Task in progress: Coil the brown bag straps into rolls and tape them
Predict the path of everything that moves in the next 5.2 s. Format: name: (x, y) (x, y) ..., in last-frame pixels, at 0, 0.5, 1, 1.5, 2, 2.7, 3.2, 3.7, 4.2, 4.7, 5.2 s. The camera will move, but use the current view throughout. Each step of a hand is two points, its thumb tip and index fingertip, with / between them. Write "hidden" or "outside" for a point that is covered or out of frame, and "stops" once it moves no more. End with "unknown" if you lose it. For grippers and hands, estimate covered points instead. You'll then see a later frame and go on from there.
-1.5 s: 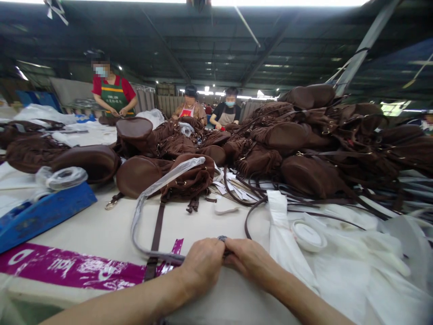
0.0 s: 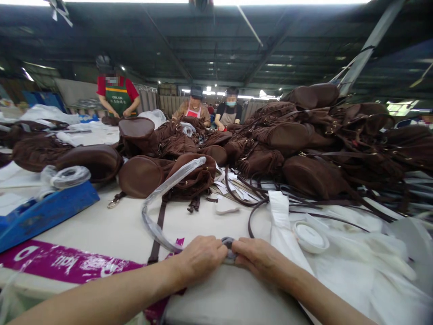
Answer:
plastic-wrapped brown bag strap: (145, 215) (147, 219) (149, 218) (151, 228) (156, 231) (163, 238) (167, 239) (171, 229) (225, 239) (228, 235) (229, 238)
left hand: (222, 262)/(222, 262) (221, 260)/(223, 261) (220, 256)/(225, 254) (228, 265)/(228, 261) (225, 261)/(228, 261) (229, 265)/(228, 257) (225, 266)/(225, 262) (225, 264)/(224, 259) (222, 255)/(222, 252) (223, 248)/(224, 247) (223, 248)/(225, 245)
right hand: (238, 265)/(237, 265) (236, 262)/(235, 261) (239, 265)/(236, 265) (239, 263)/(236, 263) (237, 255)/(232, 254) (237, 258)/(238, 260) (236, 267)/(237, 263) (236, 264)/(237, 262) (236, 255)/(237, 254) (236, 248)/(239, 249) (238, 251)/(240, 252)

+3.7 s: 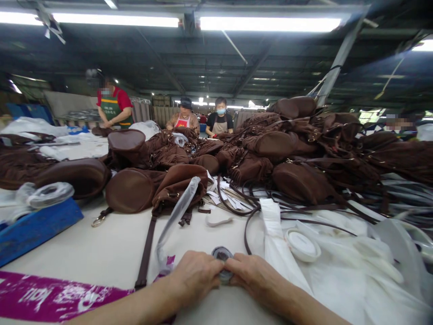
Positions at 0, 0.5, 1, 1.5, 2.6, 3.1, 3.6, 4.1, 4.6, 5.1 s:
plastic-wrapped brown bag strap: (162, 246) (218, 252) (221, 248) (223, 251) (225, 252) (223, 247) (227, 251) (227, 243) (223, 234) (222, 234)
left hand: (219, 280)/(218, 275) (216, 271)/(216, 267) (217, 263)/(218, 261) (217, 263)/(219, 259) (224, 272)/(224, 271) (225, 266)/(222, 264) (217, 257)/(219, 256) (226, 253)/(222, 250) (224, 247)/(222, 244) (217, 242)/(222, 237)
right hand: (231, 279)/(232, 277) (231, 269)/(232, 269) (231, 261)/(234, 262) (233, 265)/(235, 266) (233, 271)/(235, 268) (230, 268)/(230, 264) (232, 267)/(231, 264) (235, 261)/(230, 257) (230, 255)/(223, 247) (228, 249)/(222, 242)

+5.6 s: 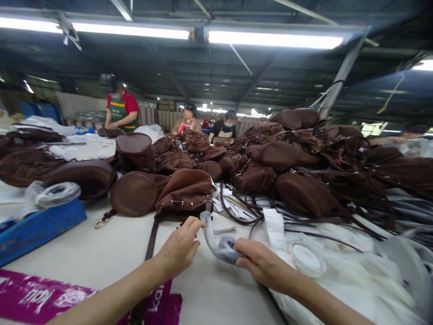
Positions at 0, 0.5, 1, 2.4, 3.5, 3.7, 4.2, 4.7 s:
plastic-wrapped brown bag strap: (225, 249) (241, 283) (247, 250) (212, 230) (205, 226) (195, 223) (197, 230) (199, 236)
white paper strip: (225, 230) (225, 230) (225, 230) (225, 230) (225, 230) (225, 230) (224, 235) (217, 250)
left hand: (195, 242)/(207, 231) (233, 251)/(245, 239) (232, 228)/(233, 231) (209, 240)/(217, 239) (206, 234)/(204, 234) (194, 225)/(199, 234) (192, 226)/(198, 242) (195, 228)/(201, 238)
right hand: (241, 261)/(242, 264) (253, 276)/(255, 284) (261, 244)/(260, 254) (208, 242)/(208, 247) (207, 243)/(205, 249) (226, 232)/(220, 229) (233, 237)/(225, 239) (229, 247)/(227, 248)

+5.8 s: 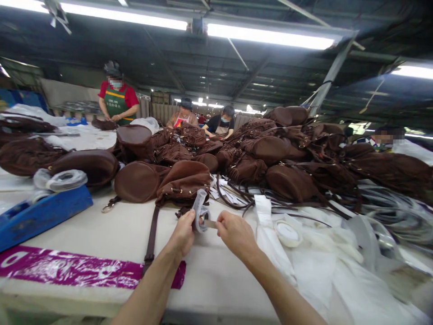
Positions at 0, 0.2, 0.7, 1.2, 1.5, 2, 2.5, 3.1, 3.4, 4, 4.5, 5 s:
plastic-wrapped brown bag strap: (200, 212) (202, 213) (202, 211) (202, 209) (200, 211) (205, 216) (210, 216) (207, 213) (209, 217) (207, 215) (198, 214) (199, 217)
white paper strip: (211, 224) (211, 226) (210, 222) (204, 224) (202, 227) (204, 221) (206, 215) (201, 213) (203, 220) (207, 236) (197, 221) (188, 206)
left hand: (198, 207)/(199, 218) (200, 209)/(199, 220) (200, 209)/(201, 219) (199, 214)/(201, 218) (198, 217)/(202, 218) (206, 225)/(211, 218) (210, 227)/(215, 217) (205, 224)/(197, 203) (208, 225)/(201, 206) (201, 221)/(204, 217) (201, 215)/(200, 219) (196, 211)/(198, 218)
right hand: (222, 223)/(219, 226) (222, 225)/(218, 229) (219, 225)/(215, 229) (201, 228)/(202, 228) (199, 224)/(203, 229) (204, 224)/(212, 231) (205, 220)/(206, 225) (207, 226)/(207, 223) (203, 221)/(204, 216) (219, 207)/(215, 200) (194, 201)/(192, 207) (209, 230)/(214, 228)

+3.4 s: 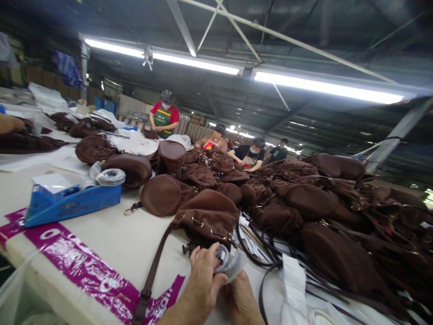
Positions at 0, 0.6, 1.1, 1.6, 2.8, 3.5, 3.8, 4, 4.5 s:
plastic-wrapped brown bag strap: (227, 262) (224, 259) (215, 253) (217, 259) (220, 263) (222, 272) (219, 267) (220, 269) (218, 274)
white paper strip: (219, 264) (219, 288) (212, 262) (206, 240) (225, 255) (224, 262) (222, 258) (222, 259) (226, 271)
left hand: (223, 273)/(220, 244) (216, 264)/(220, 258) (218, 256)/(215, 260) (216, 250)/(214, 259) (224, 262)/(224, 268) (225, 261)/(227, 268) (225, 263)/(225, 267) (226, 263)/(227, 267) (228, 279)/(227, 271)
right hand: (219, 265)/(220, 258) (241, 255)/(237, 244) (215, 236)/(210, 243) (223, 280)/(230, 280) (228, 262)/(222, 269) (228, 254)/(224, 261) (226, 258)/(224, 233) (225, 264)/(217, 255) (227, 266)/(219, 270)

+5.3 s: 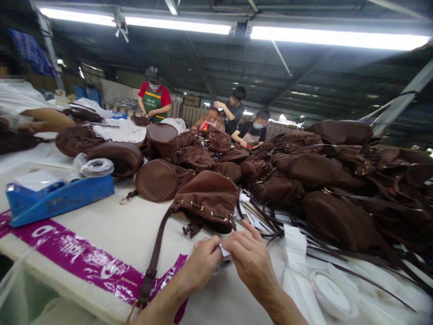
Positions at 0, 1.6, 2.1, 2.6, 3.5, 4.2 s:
plastic-wrapped brown bag strap: (224, 251) hidden hidden (230, 238) (228, 241) (232, 243)
white paper strip: (224, 250) hidden hidden (227, 239) (227, 242) (227, 245)
piece of clear tape: hidden hidden outside outside (233, 245) hidden

